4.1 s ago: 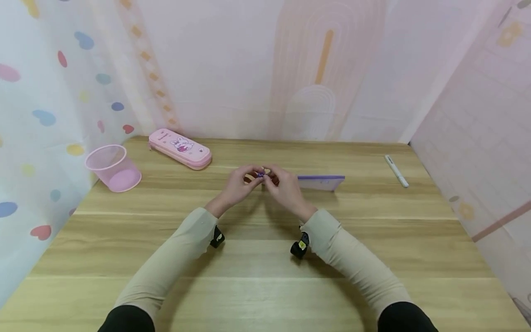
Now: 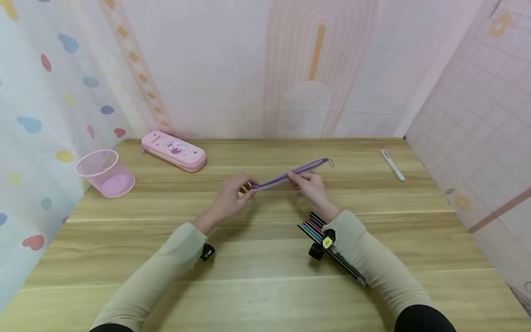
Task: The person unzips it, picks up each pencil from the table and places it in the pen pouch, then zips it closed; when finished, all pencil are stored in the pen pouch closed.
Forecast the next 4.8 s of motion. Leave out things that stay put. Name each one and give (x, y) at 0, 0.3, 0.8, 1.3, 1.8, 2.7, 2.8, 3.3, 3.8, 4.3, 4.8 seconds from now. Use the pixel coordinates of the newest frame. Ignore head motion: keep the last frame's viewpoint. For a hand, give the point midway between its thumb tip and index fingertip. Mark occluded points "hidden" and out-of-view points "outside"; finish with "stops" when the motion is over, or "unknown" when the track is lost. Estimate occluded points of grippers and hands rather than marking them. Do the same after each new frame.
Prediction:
purple mesh zipper pouch: (288, 176) (286, 175) (280, 184) (280, 187) (277, 190) (277, 188) (278, 187) (277, 188) (274, 187) (272, 183) (272, 183)
dark blue striped pencil: hidden hidden hidden hidden hidden hidden hidden (344, 238) (344, 239) (348, 230) (317, 194)
left hand: (246, 187) (248, 197) (271, 202) (277, 187) (273, 187) (268, 170) (269, 170) (269, 173) (267, 169) (262, 165) (263, 165)
right hand: (276, 176) (277, 180) (278, 185) (272, 189) (270, 190) (282, 197) (286, 198) (328, 236) (332, 239) (332, 225) (302, 189)

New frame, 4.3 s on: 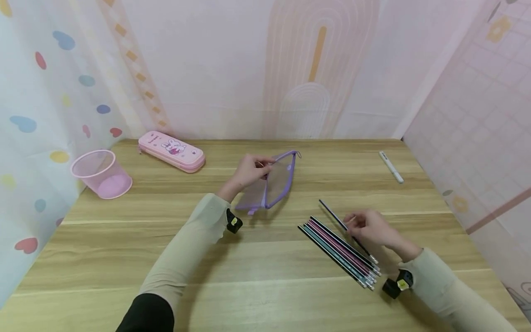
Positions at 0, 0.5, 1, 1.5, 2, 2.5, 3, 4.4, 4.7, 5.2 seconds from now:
purple mesh zipper pouch: (272, 184) (273, 185) (278, 188) (280, 190) (281, 193) (280, 190) stops
dark blue striped pencil: (348, 231) (318, 196) (299, 188) (293, 187) (291, 186) hidden hidden hidden hidden hidden
black striped pencil: hidden hidden hidden hidden hidden hidden (344, 243) (346, 244) (344, 233) (330, 196)
left hand: (262, 166) (263, 166) (269, 168) (275, 171) (279, 171) (274, 170) stops
right hand: (333, 226) (303, 190) (285, 182) (281, 181) (278, 183) (284, 188) (316, 224) (330, 242) (327, 226) (315, 192)

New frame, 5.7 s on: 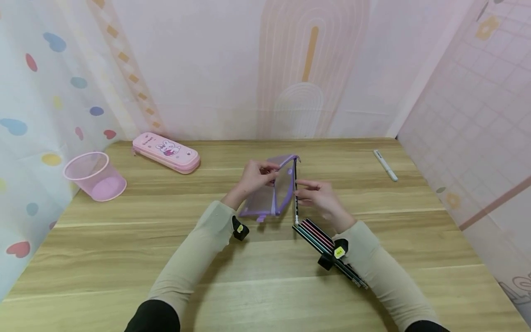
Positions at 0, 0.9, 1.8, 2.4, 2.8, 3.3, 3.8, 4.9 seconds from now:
black striped pencil: (296, 191) (285, 188) hidden hidden hidden hidden hidden hidden
blue striped pencil: (338, 246) (338, 246) (338, 246) (338, 246) (339, 246) (341, 242) (331, 201) (295, 191)
right hand: (284, 186) (274, 182) (307, 218) (329, 252) (329, 251) (328, 242) (317, 202) (282, 190)

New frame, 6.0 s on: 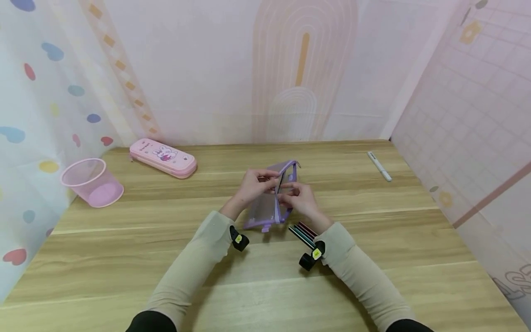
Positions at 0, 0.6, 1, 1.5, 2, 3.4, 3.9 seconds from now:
red striped pencil: (332, 249) (332, 249) (332, 249) (331, 249) (332, 250) (298, 207) (288, 197)
right hand: (268, 190) (291, 212) (318, 249) (318, 252) (316, 250) (286, 201) (275, 191)

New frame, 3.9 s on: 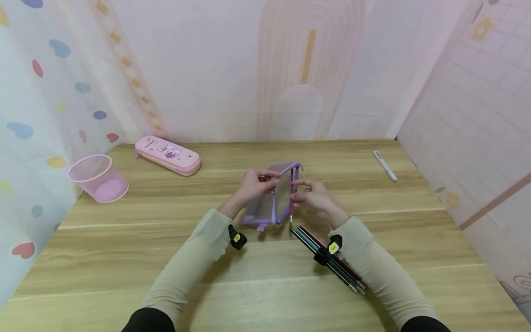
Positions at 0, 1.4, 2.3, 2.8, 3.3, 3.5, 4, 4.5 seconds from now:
pink striped pencil: (333, 253) (333, 253) (333, 256) (335, 248) (329, 206) (322, 198) (294, 201) (286, 196)
right hand: (279, 190) (309, 235) (319, 259) (320, 247) (314, 205) (307, 197) (280, 198) (272, 190)

